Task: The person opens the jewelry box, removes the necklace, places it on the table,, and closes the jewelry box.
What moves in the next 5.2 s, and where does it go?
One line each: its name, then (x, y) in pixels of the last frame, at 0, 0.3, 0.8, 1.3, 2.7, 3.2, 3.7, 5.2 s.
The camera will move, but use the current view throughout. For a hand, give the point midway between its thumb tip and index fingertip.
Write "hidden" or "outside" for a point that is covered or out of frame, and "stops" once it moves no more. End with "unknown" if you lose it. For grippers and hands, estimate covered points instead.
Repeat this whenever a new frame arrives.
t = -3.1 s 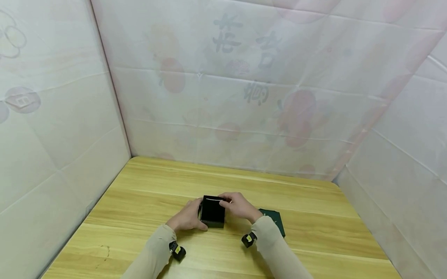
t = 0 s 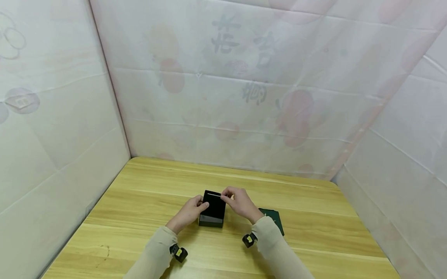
thin silver necklace: (216, 195) (217, 193) (217, 192) (218, 192) (229, 187) (230, 186) (230, 185) (235, 184)
right hand: (227, 199) (229, 196) (231, 194) (232, 194) (246, 181) (249, 179) (248, 178) (261, 173)

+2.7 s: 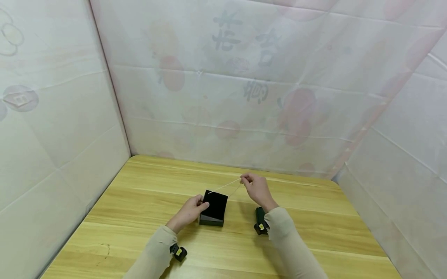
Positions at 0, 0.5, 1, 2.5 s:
right hand: (247, 180) (250, 178) (249, 177) (262, 172)

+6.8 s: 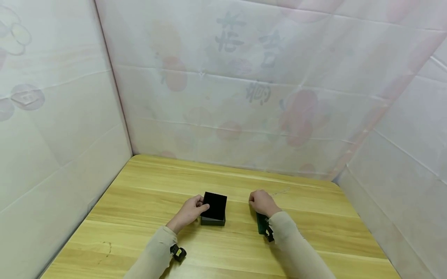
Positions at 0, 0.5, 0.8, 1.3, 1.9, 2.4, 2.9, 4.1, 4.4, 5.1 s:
right hand: (256, 204) (254, 203) (250, 202) (245, 200) (235, 196) (228, 195) (227, 198) (231, 200) stops

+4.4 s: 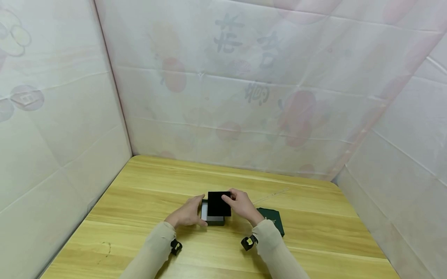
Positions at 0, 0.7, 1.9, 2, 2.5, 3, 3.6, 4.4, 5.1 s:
right hand: (232, 201) (233, 201) (228, 205) (228, 206) (228, 207) (225, 206) (223, 206) stops

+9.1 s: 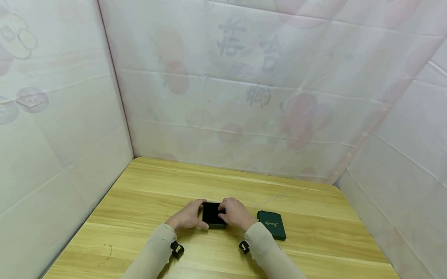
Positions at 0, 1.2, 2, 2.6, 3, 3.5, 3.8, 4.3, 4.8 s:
green jewelry box lid: (272, 225) (272, 225) (272, 225) (272, 225) (272, 225) (270, 224) (270, 224) (267, 222) (262, 219)
right hand: (224, 216) (228, 211) (251, 215) (267, 219) (272, 221) (276, 226) (279, 227) (277, 227) (271, 224)

